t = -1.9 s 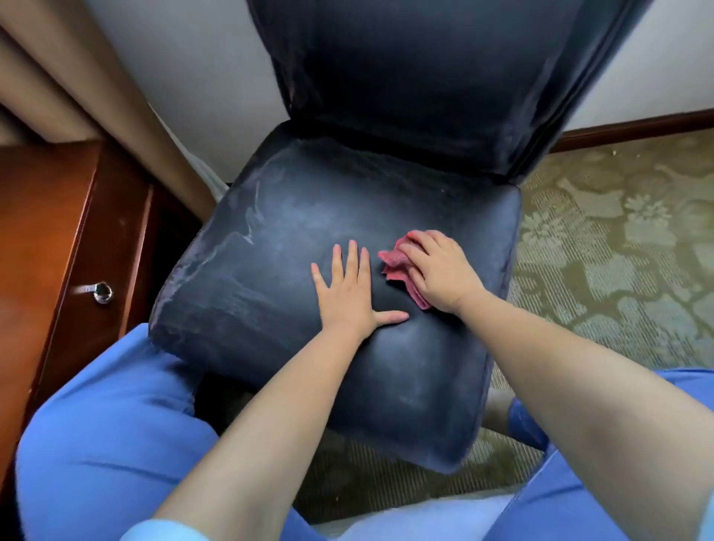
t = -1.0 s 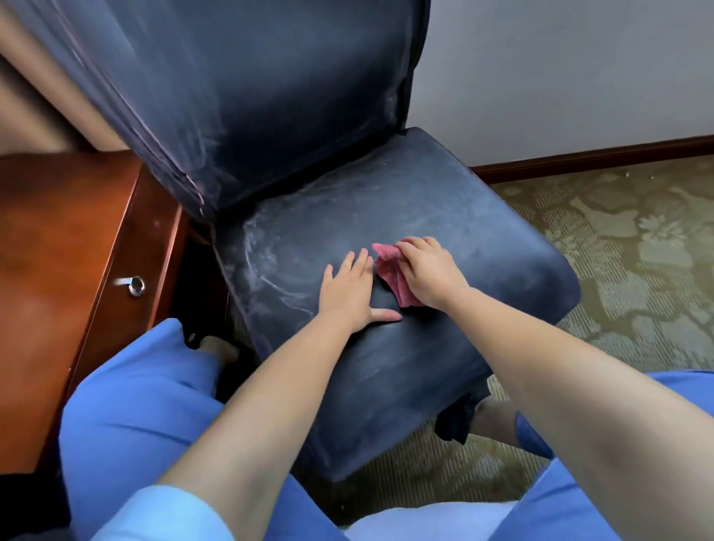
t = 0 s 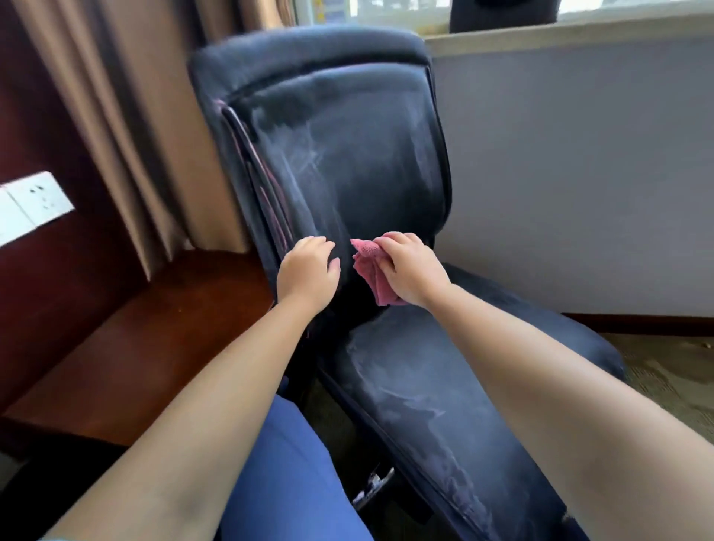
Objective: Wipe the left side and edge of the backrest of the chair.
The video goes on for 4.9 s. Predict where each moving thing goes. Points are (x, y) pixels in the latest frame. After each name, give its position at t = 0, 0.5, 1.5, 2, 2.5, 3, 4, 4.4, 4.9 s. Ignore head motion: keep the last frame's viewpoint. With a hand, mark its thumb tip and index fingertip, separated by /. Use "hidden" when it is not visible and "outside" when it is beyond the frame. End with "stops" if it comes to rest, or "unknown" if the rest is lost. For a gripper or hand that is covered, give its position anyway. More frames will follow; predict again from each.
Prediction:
black leather swivel chair: (374, 223) (374, 223) (278, 228) (271, 207) (286, 191) (287, 164) (300, 133) (318, 126) (309, 108)
pink cleaning cloth: (374, 270) (286, 178) (199, 151) (219, 154) (250, 137) (256, 130) (315, 99) (231, 119) (219, 125)
left hand: (333, 254)/(328, 239) (227, 153)/(210, 129) (145, 96)/(138, 81) (150, 101)/(134, 81) (157, 99)/(141, 82) (159, 91)/(144, 79) (201, 87)/(169, 36) (187, 79)/(162, 36) (152, 80)/(144, 41)
right hand: (379, 254)/(374, 242) (292, 158)/(285, 145) (175, 130)/(174, 130) (185, 104)/(200, 87) (234, 77)/(234, 77) (247, 78)/(240, 84) (309, 62)/(319, 61) (236, 110)/(227, 103) (224, 116)/(198, 96)

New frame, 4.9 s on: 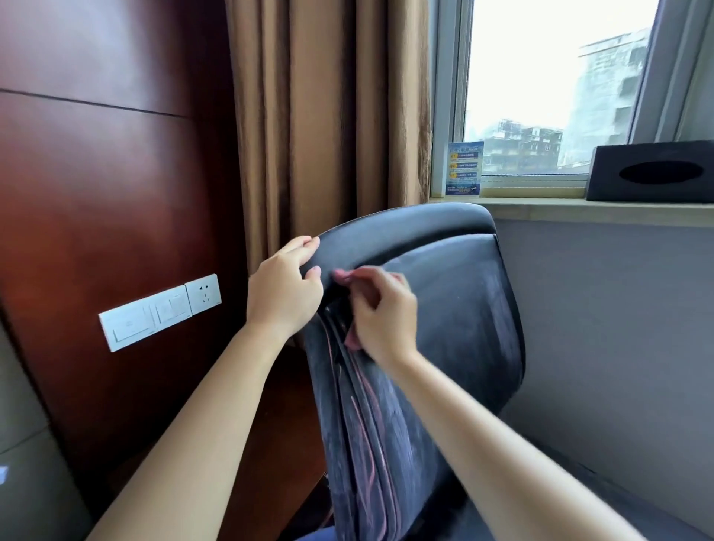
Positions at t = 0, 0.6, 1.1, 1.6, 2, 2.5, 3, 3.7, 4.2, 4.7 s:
black leather swivel chair: (452, 363) (448, 398) (454, 427) (460, 433) (459, 432) (461, 445) (446, 437) (445, 436) stops
pink cleaning cloth: (353, 301) (336, 360) (345, 407) (360, 410) (364, 424) (364, 434) (336, 402) (333, 393) (335, 400) (327, 369)
left hand: (311, 263)/(314, 232) (297, 282)/(291, 243) (294, 295)/(284, 252) (300, 327)/(272, 274) (302, 348)/(267, 294) (300, 355)/(267, 305) (295, 368)/(282, 332) (296, 366)/(294, 343) (299, 368)/(301, 351) (296, 370)/(305, 351)
right hand: (358, 292)/(342, 278) (332, 328)/(322, 308) (346, 369)/(328, 359) (350, 376)/(333, 372) (360, 390)/(340, 382) (364, 394)/(339, 390) (346, 393)/(328, 388) (333, 369)/(321, 367) (338, 377)/(328, 377) (332, 354)/(319, 352)

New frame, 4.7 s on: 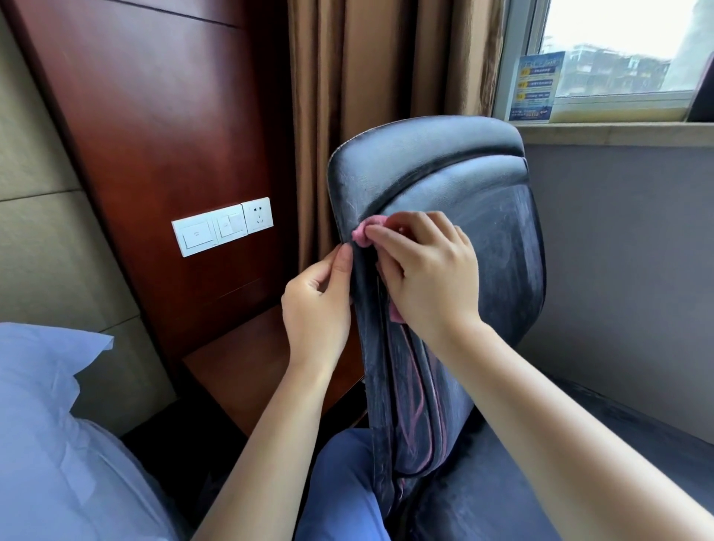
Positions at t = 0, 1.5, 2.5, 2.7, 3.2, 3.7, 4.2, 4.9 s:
black leather swivel chair: (489, 312) (500, 332) (486, 337) (485, 337) (489, 337) (486, 348) (486, 350) (493, 346)
pink cleaning cloth: (376, 245) (410, 315) (408, 334) (402, 315) (409, 319) (400, 322) (400, 328) (410, 347)
left hand: (348, 242)/(355, 237) (353, 280)/(356, 276) (358, 278)/(357, 275) (363, 270)/(361, 269) (361, 278)/(357, 272) (367, 295)/(358, 277) (367, 304)/(361, 287) (368, 306)/(359, 293)
right hand: (382, 229)/(369, 231) (409, 279)/(398, 269) (413, 305)/(413, 299) (410, 281)/(409, 277) (416, 284)/(414, 283) (406, 295)/(407, 288) (411, 307)/(408, 299) (418, 320)/(416, 316)

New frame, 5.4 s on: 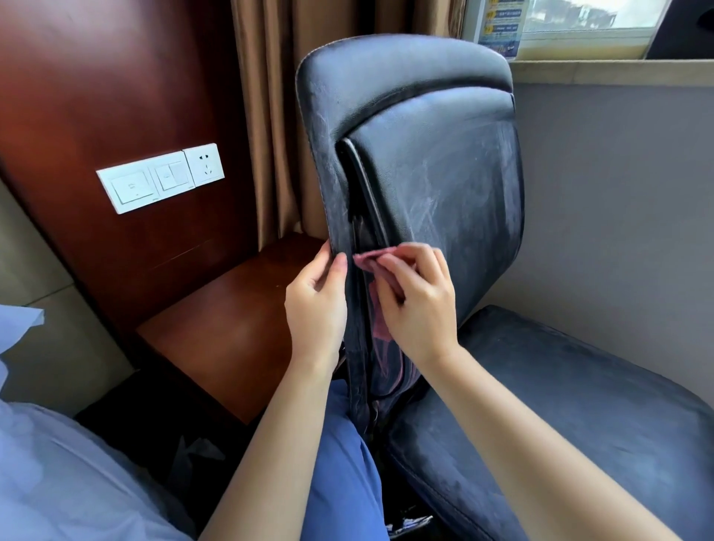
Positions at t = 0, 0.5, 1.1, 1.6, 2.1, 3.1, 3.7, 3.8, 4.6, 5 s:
black leather swivel chair: (463, 284) (460, 281) (456, 273) (451, 272) (449, 274) (453, 280) (452, 284) (458, 280) (462, 280) (458, 285)
pink cleaning cloth: (379, 284) (366, 249) (359, 234) (363, 262) (361, 262) (366, 287) (371, 292) (374, 259) (389, 290) (378, 263)
left hand: (339, 255)/(330, 239) (345, 252)/(337, 235) (335, 258)/(338, 236) (330, 266)/(343, 237) (324, 253)/(347, 237) (320, 260)/(346, 245) (329, 273)/(346, 257) (326, 274)/(343, 257) (332, 280)/(339, 265) (334, 280)/(341, 266)
right hand: (385, 260)/(378, 257) (372, 221)/(365, 223) (362, 234)/(355, 226) (362, 281)/(359, 260) (363, 277)/(360, 253) (367, 305)/(359, 274) (376, 296)/(364, 277) (381, 248)/(378, 230) (388, 296)/(408, 278) (390, 261)/(397, 249)

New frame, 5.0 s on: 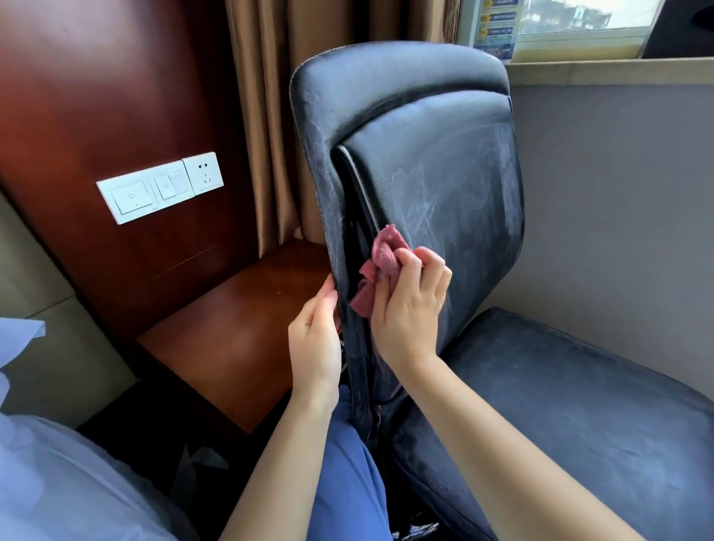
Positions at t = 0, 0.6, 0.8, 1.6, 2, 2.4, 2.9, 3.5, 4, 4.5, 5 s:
pink cleaning cloth: (377, 269) (380, 273) (392, 316) (367, 259) (394, 303) (464, 319) (497, 342) (539, 362) (548, 362) (551, 360) (581, 376)
left hand: (333, 287)/(340, 273) (333, 288)/(340, 273) (333, 291)/(338, 274) (334, 293)/(344, 274) (360, 333)/(377, 317) (426, 345)/(448, 315) (470, 327)/(483, 319) (504, 323)/(518, 319) (511, 311)/(523, 283) (521, 299)/(529, 286) (520, 309)/(541, 295)
right hand: (390, 267)/(396, 255) (383, 275)/(397, 258) (392, 319)/(407, 289) (377, 262)/(378, 224) (407, 295)/(400, 269) (472, 300)/(470, 280) (505, 323)/(501, 307) (554, 340)/(562, 359) (575, 330)/(567, 315) (599, 311)/(582, 302) (581, 320)/(600, 329)

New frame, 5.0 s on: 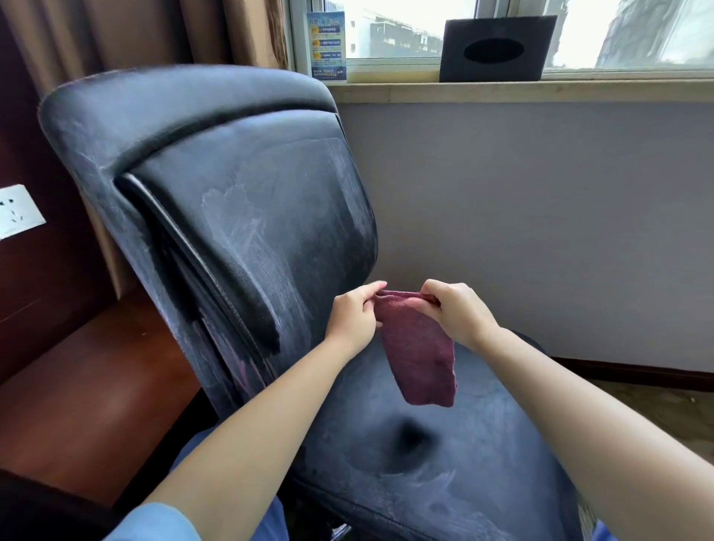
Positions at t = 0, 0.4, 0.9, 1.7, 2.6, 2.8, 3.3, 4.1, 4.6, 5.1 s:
pink cleaning cloth: (417, 346) (405, 359) (402, 347) (420, 327) (411, 395) (409, 389) (411, 395) (401, 416) (388, 387) (307, 345)
left hand: (365, 300)/(381, 284) (389, 313)/(388, 307) (379, 291)/(390, 282) (369, 279)/(386, 261) (377, 384)/(389, 376) (371, 365)/(384, 357) (372, 371)/(382, 354) (359, 407)/(380, 394) (343, 401)/(363, 385) (240, 379)/(259, 356)
right hand: (408, 299)/(425, 304) (426, 313)/(419, 309) (435, 300)/(432, 303) (430, 278)/(418, 273) (431, 382)/(426, 377) (422, 360)/(420, 357) (424, 365)/(417, 360) (405, 428)/(393, 408) (395, 384)/(386, 391) (289, 347)/(315, 352)

